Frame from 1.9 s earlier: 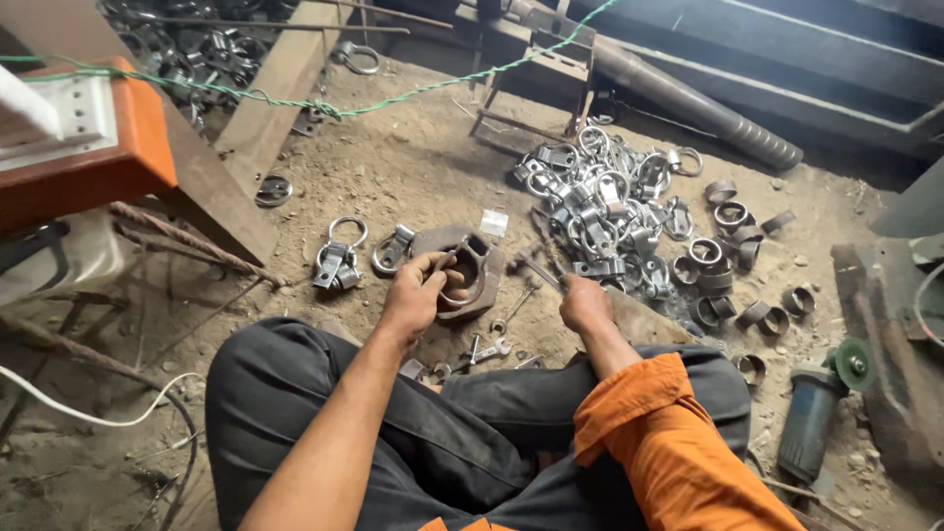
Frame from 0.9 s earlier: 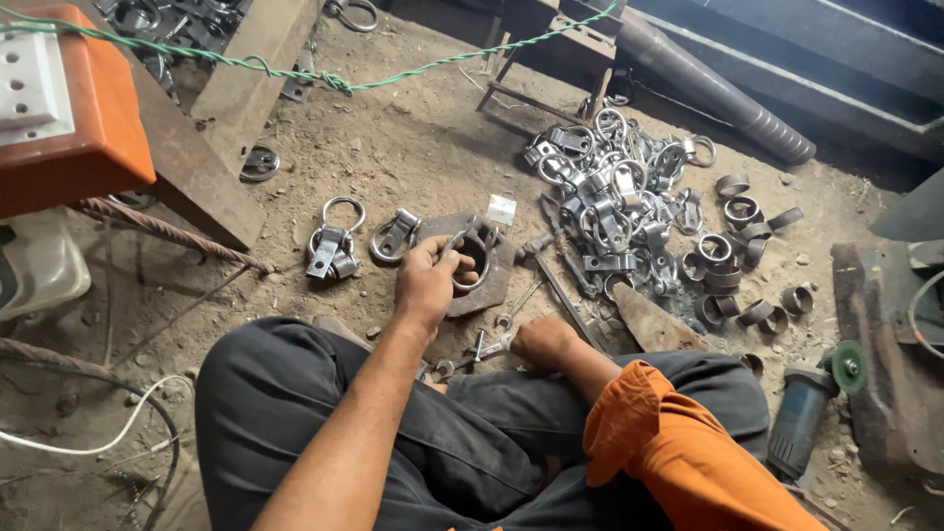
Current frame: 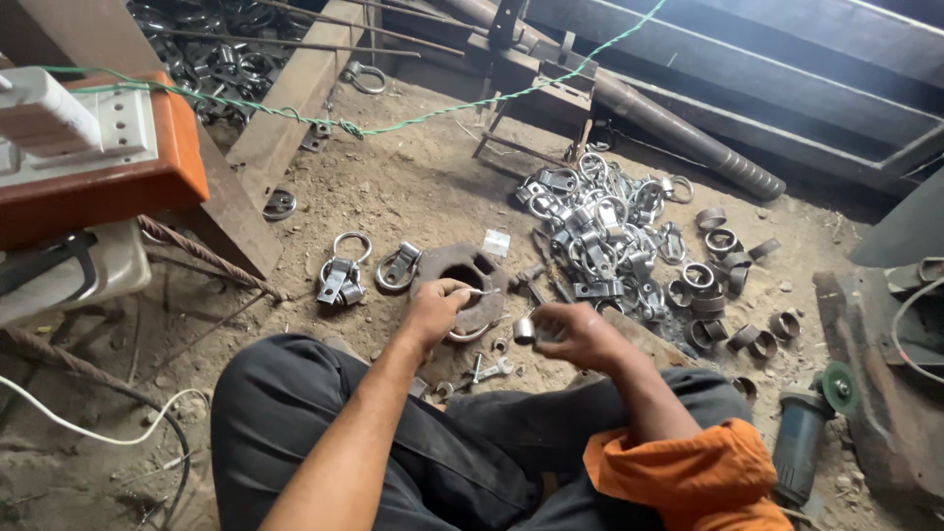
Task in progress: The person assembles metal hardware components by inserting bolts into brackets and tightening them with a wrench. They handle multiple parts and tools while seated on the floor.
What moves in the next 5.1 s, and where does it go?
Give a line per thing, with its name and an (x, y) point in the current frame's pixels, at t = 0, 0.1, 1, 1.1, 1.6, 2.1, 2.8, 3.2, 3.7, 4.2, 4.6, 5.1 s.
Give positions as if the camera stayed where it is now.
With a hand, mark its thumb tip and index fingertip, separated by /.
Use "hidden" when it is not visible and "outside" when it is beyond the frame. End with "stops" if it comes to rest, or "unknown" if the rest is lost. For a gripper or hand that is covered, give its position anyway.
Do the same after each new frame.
U-shaped steel shackle ring: (466, 316) (470, 323) (477, 341) (476, 344) (482, 325) (483, 322) (495, 336) (496, 333) (485, 314) (483, 310) (485, 305) (491, 310)
flat steel bracket with hole: (533, 330) (532, 322) (516, 336) (514, 335) (518, 321) (518, 282) (506, 279) (498, 269) (472, 242) (472, 236) (475, 230) (487, 238)
steel bolt: (478, 367) (478, 367) (478, 367) (478, 367) (478, 367) (478, 367) (478, 367) (478, 367) (478, 367) (477, 377) (504, 347) (551, 294)
left hand: (467, 290)/(475, 294) (474, 299)/(480, 303) (474, 320)/(483, 323) (476, 324)/(489, 318) (504, 341)/(493, 312) (502, 311)/(497, 292) (502, 302)/(500, 290) (496, 298)/(499, 284) (475, 274)/(480, 266) (473, 272)/(478, 264) (473, 265)/(482, 260) (484, 272)/(492, 267)
right hand: (536, 347)/(531, 329) (535, 339)/(534, 318) (518, 344)/(515, 326) (518, 345)/(513, 326) (509, 332)/(514, 299) (511, 312)/(505, 295) (505, 309)/(518, 290) (507, 310)/(521, 278) (532, 334)/(537, 327) (480, 397)/(489, 377) (476, 381)/(486, 373) (565, 304)/(568, 294)

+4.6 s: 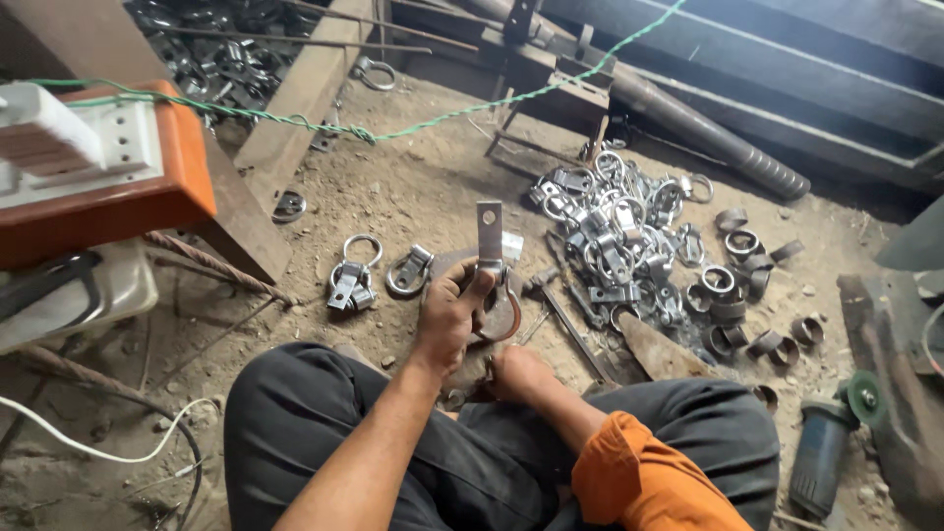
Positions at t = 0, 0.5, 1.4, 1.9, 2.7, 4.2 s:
U-shaped steel shackle ring: (500, 314) (506, 319) (514, 330) (514, 335) (517, 345) (525, 353)
flat steel bracket with hole: (490, 236) (502, 244) (521, 261) (535, 271) (538, 277) (503, 278)
steel bolt: (519, 356) (571, 307) (548, 308) (543, 315) (538, 319) (523, 318)
left hand: (488, 273)/(497, 266) (499, 280)/(507, 273) (521, 302)/(518, 285) (525, 309)/(519, 285) (530, 312)/(530, 300) (507, 291)/(513, 299)
right hand: (489, 386)/(499, 378) (584, 313)/(587, 303) (564, 312)/(567, 299) (550, 319)/(548, 304) (548, 320)/(545, 313) (509, 342)/(492, 351)

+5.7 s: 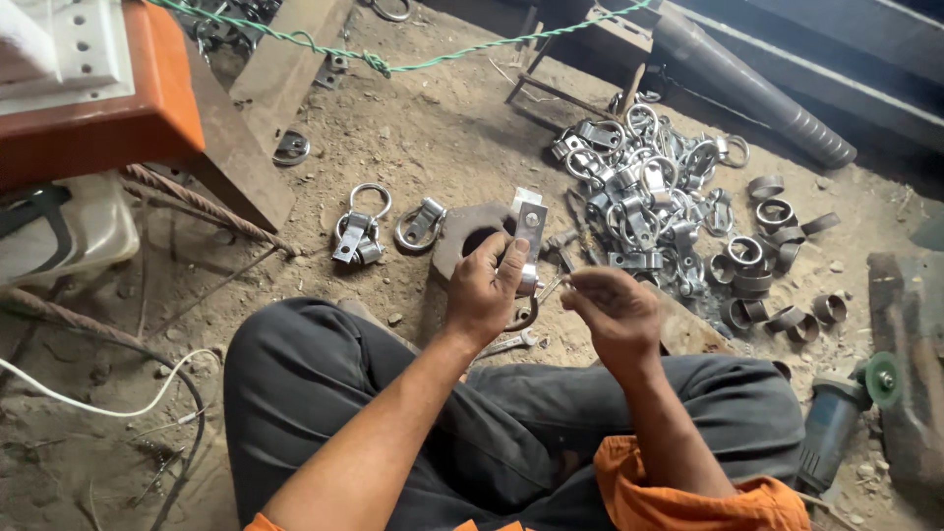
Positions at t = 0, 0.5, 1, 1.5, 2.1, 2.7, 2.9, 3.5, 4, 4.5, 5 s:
small hex nut: (566, 280) (540, 280) (561, 269) (567, 270) (567, 278) (581, 274) (585, 273) (534, 276) (531, 284) stops
left hand: (523, 240)/(518, 260) (515, 240)/(521, 261) (505, 231)/(517, 252) (504, 235)/(513, 257) (505, 235)/(511, 259) (504, 235)/(513, 257) (504, 234)/(511, 258) (507, 234)/(510, 263) (509, 239)/(516, 264) stops
right hand: (564, 295)/(569, 277) (545, 295)/(550, 259) (573, 276)/(567, 249) (580, 276)/(570, 250) (577, 284)/(576, 269) (598, 276)/(592, 275) (604, 277)/(593, 265) (538, 293)/(539, 269) (543, 280)/(533, 283) (530, 292)/(534, 271) (536, 291)/(536, 274)

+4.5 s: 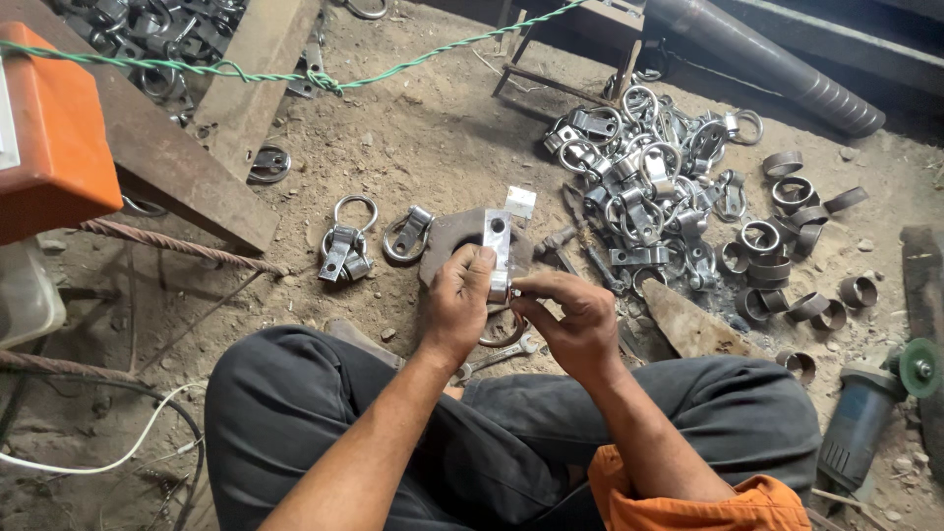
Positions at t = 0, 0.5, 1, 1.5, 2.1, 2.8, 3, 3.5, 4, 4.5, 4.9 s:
U-shaped steel shackle ring: (504, 326) (504, 327) (514, 319) (517, 316) (518, 309) (523, 319) (524, 319) (521, 327) (522, 322) (507, 325) (504, 320)
flat steel bracket with hole: (497, 249) (502, 253) (506, 247) (511, 247) (510, 248) (515, 249) (515, 247) (512, 249) (509, 246) (484, 248) (471, 252)
steel bolt: (510, 292) (513, 293) hidden hidden (526, 285) (530, 287) (528, 284) (526, 286) (526, 284) (506, 278) (502, 276)
small hex nut: (515, 292) (517, 293) (531, 288) (533, 287) (536, 286) (539, 288) (536, 285) (532, 287) (534, 283) (514, 278) (509, 274)
left hand: (484, 251)/(496, 279) (490, 253)/(500, 278) (526, 282)/(509, 253) (532, 280)/(500, 239) (539, 296)/(518, 262) (535, 288)/(529, 264) (528, 280)/(528, 259) (517, 272)/(527, 261) (515, 270)/(522, 260) (495, 269)/(505, 264) (476, 261)/(496, 264)
right hand: (513, 304)/(515, 282) (520, 302)/(520, 283) (534, 301)/(533, 280) (538, 286)/(534, 284) (546, 285)/(536, 275) (547, 278)/(541, 284) (543, 289)/(540, 277) (535, 289)/(535, 280) (553, 271)/(537, 279) (523, 310)/(520, 279) (526, 311)/(521, 299)

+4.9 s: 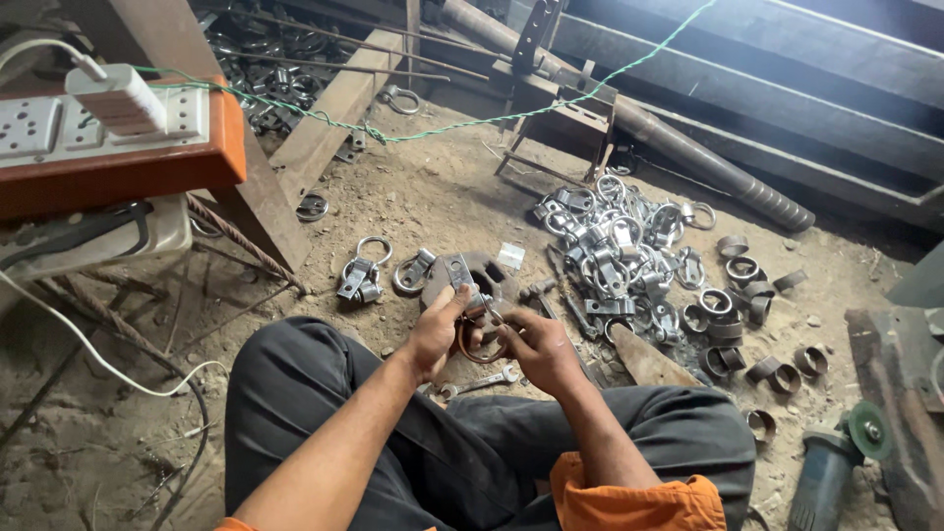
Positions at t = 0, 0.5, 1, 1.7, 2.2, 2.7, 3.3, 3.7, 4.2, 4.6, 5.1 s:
U-shaped steel shackle ring: (482, 339) (493, 337) (494, 332) (463, 328) (467, 324) (458, 301) (506, 316) (529, 322) (497, 320) (475, 297) (459, 292)
flat steel bracket with hole: (462, 280) (466, 278) (461, 275) (447, 275) (453, 272) (439, 263) (472, 288) (505, 332) (498, 351) (475, 316) (471, 310)
steel bolt: (484, 302) (489, 297) (489, 295) (464, 305) hidden hidden hidden hidden hidden hidden hidden
small hex nut: (490, 301) (494, 295) (497, 292) (468, 303) hidden hidden hidden hidden hidden hidden hidden
silver open-ended wrench: (482, 383) (482, 383) (482, 383) (482, 383) (479, 375) (477, 366) (535, 376) (546, 388) (540, 369) (534, 369) (475, 362)
left hand: (464, 286)/(481, 293) (478, 300)/(481, 283) (467, 282)/(480, 288) (448, 277)/(460, 285) (456, 275)/(466, 289) (442, 267)/(452, 271) (472, 289)/(487, 284) (518, 349)/(524, 340) (503, 326)/(489, 284) (459, 287)/(465, 289) (451, 279)/(435, 285)
right hand: (500, 330)/(498, 323) (512, 319)/(504, 312) (514, 316)/(509, 309) (508, 363)/(507, 354) (492, 377)/(488, 380) (496, 354)/(495, 368) (537, 338)/(522, 337) (545, 335)/(535, 336) (517, 346)/(506, 339) (532, 342)/(512, 361) (476, 354)/(470, 375)

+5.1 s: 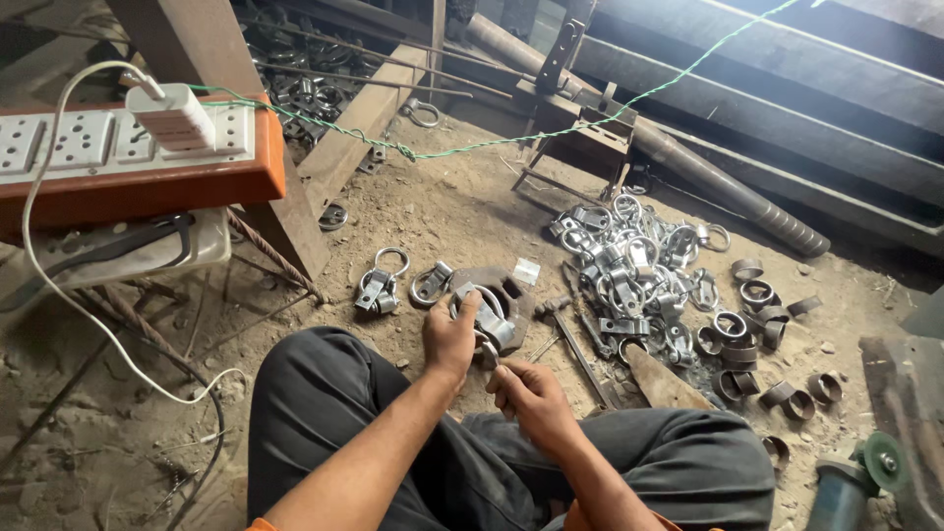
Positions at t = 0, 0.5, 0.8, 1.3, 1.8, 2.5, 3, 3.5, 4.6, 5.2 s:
U-shaped steel shackle ring: (481, 307) (492, 307) (489, 311) (477, 303) (483, 307) (473, 298) (473, 293) (459, 287) (471, 294) (467, 284)
flat steel bracket with hole: (493, 324) (494, 331) (489, 336) (481, 327) (484, 329) (472, 325) (470, 318) (464, 310) (474, 318) (465, 309)
silver open-ended wrench: (499, 378) (491, 382) (488, 385) (485, 385) (487, 386) (486, 397) (482, 388) (523, 383) (479, 384) (479, 378)
left hand: (475, 294)/(456, 298) (479, 298)/(502, 300) (475, 295)/(493, 299) (468, 282)/(491, 284) (471, 288)/(494, 288) (457, 277)/(480, 282) (456, 273)/(479, 274) (448, 268)/(464, 266) (456, 274)/(476, 273) (444, 263)/(467, 265)
right hand: (499, 369)/(492, 391) (493, 375)/(484, 394) (485, 380)/(478, 382) (484, 388)/(478, 380) (487, 384)/(484, 381) (492, 379)/(477, 376) (482, 399)/(476, 397) (544, 361)/(520, 366) (471, 385)/(472, 380) (547, 341)/(552, 339)

